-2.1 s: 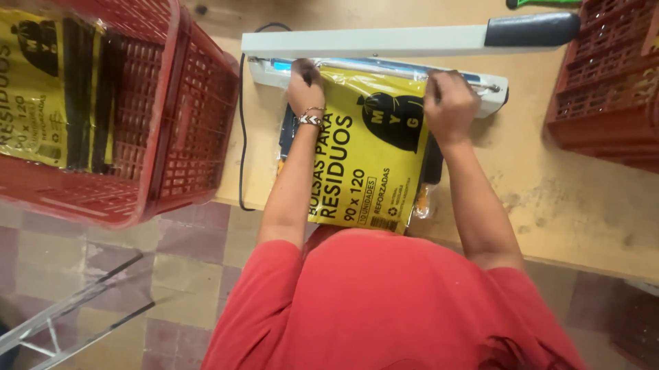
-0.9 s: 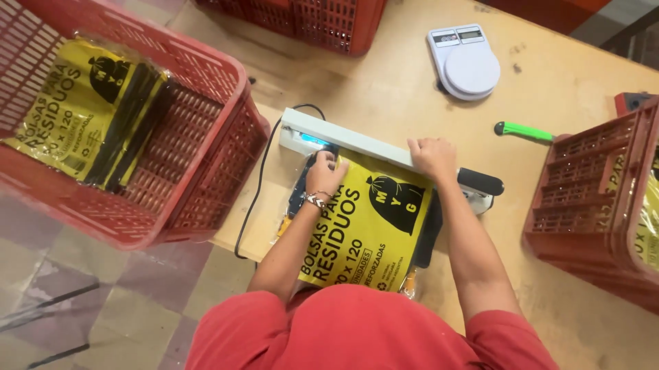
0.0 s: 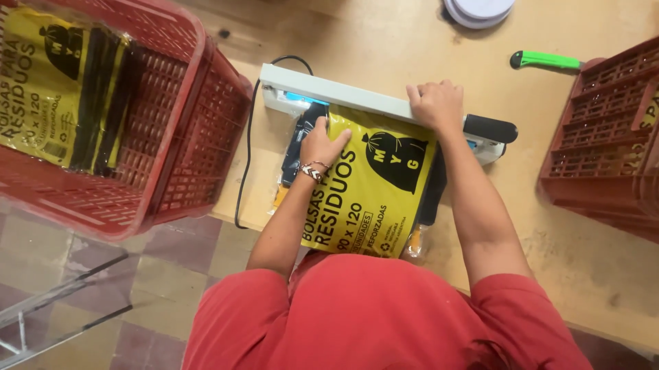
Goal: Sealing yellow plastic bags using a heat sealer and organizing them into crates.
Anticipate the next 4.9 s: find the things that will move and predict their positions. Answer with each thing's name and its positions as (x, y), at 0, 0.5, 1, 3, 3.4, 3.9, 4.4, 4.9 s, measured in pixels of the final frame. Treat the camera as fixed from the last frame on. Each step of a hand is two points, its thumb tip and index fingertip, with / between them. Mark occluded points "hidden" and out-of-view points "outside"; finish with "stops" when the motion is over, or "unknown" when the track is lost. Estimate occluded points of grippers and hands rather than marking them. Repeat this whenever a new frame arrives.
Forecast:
white heat sealer with lever arm: (383, 105) (385, 105) (405, 95) stops
yellow pack of garbage bags: (369, 183) (366, 188) (371, 198) hidden hidden hidden hidden hidden
yellow pack of garbage bags: (43, 87) (43, 87) (43, 87) (43, 87) (43, 87) (59, 96) (10, 33) (19, 173)
left hand: (354, 131)/(333, 128) (347, 137)/(332, 134) (338, 156)/(331, 145) (231, 174)/(231, 175) (127, 100)/(122, 102) (111, 91)/(104, 82) (28, 57)/(30, 58) (164, 196)/(130, 181)
right hand: (405, 87)/(416, 101) (413, 84)/(419, 105) (437, 190)/(471, 168) unknown

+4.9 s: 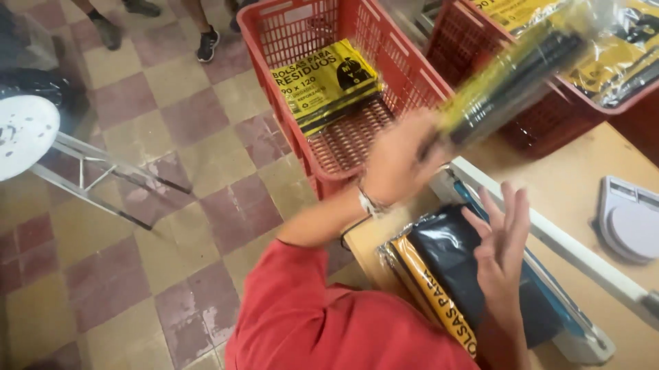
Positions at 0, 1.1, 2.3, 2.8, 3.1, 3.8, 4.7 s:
white heat sealer with lever arm: (541, 245) (541, 245) (541, 245) (541, 245) (548, 234) (515, 239) (528, 244)
yellow pack of garbage bags: (515, 77) (482, 305) (476, 276) (488, 272) (468, 278) (472, 279) (483, 270)
left hand: (446, 145)/(447, 124) (473, 232)/(471, 229) (460, 200)/(466, 200) (469, 197)/(474, 196) (465, 200)/(463, 194) (474, 202)/(465, 199) (482, 221)/(469, 212)
right hand: (484, 254)/(524, 189) (548, 305)/(560, 308) (563, 283)/(560, 280) (583, 273)/(575, 269) (569, 221)/(573, 245) (546, 240)/(547, 256) (557, 241)/(553, 266)

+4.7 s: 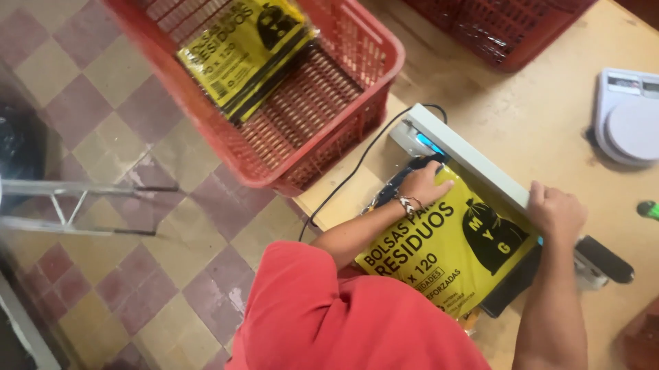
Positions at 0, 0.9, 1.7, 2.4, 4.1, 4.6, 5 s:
white heat sealer with lever arm: (510, 191) (514, 190) (536, 174) stops
yellow pack of garbage bags: (453, 247) (449, 247) (507, 338) outside outside hidden hidden
left hand: (452, 182)/(439, 171) (455, 188)/(440, 184) (512, 272)/(501, 276) outside (409, 273)/(414, 281) (389, 214)/(387, 215) (281, 59)/(274, 53)
right hand: (540, 183)/(539, 207) (553, 182)/(551, 206) outside outside outside unknown

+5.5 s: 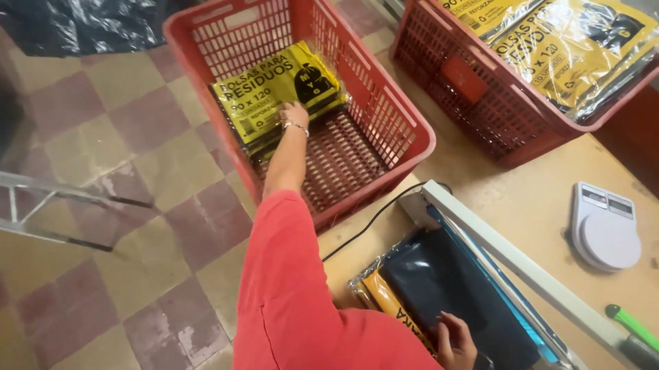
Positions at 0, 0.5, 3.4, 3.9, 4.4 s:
yellow pack of garbage bags: (273, 90) (269, 87) outside (466, 368) (471, 358)
left hand: (298, 113)/(295, 104) (292, 98)/(290, 94) (455, 320)/(453, 319) (456, 259)/(455, 257) (460, 238)/(455, 236)

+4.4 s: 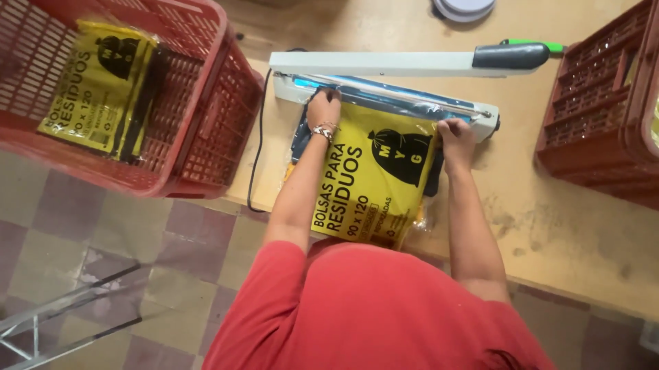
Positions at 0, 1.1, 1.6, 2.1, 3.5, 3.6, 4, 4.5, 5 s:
white heat sealer with lever arm: (396, 67) (396, 67) (382, 86) (391, 93) (394, 88) (395, 88) (393, 82) (385, 64) (389, 66)
yellow pack of garbage bags: (376, 175) (373, 162) (373, 166) (378, 168) (371, 161) (372, 162) (368, 160) (372, 168) (363, 185)
left hand: (337, 92)/(336, 94) (331, 88)/(329, 88) (325, 95)/(320, 94) (331, 96)/(324, 93) (339, 93)/(329, 107) (340, 94)/(329, 107) (347, 108)/(333, 117) (354, 121)/(349, 117) (319, 152)/(311, 149)
right hand: (436, 119)/(439, 119) (430, 91)/(432, 93) (403, 61)/(414, 81) (409, 68)/(419, 77) (407, 65)/(421, 86) (408, 65)/(421, 88) (409, 64)/(423, 86) (384, 92)/(381, 63) (410, 130)/(408, 129)

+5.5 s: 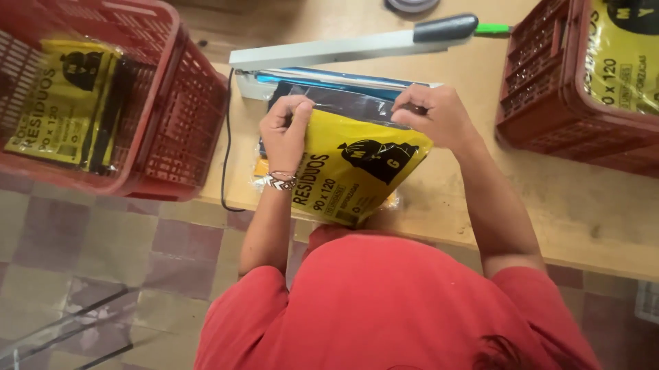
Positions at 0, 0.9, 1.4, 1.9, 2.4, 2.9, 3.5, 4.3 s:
yellow pack of garbage bags: (355, 164) (615, 114) hidden hidden hidden hidden hidden hidden
yellow pack of garbage bags: (62, 103) (62, 103) (62, 103) (62, 103) (62, 103) (51, 97) (16, 60) (233, 53)
left hand: (309, 99)/(312, 99) (332, 115)/(319, 93) (241, 143)/(236, 140) (87, 90)/(91, 93) (109, 102)/(108, 105) (116, 108)/(100, 94) (32, 83)/(32, 82) (301, 118)/(298, 95)
right hand: (391, 114)/(394, 111) (618, 157)/(635, 180) unknown

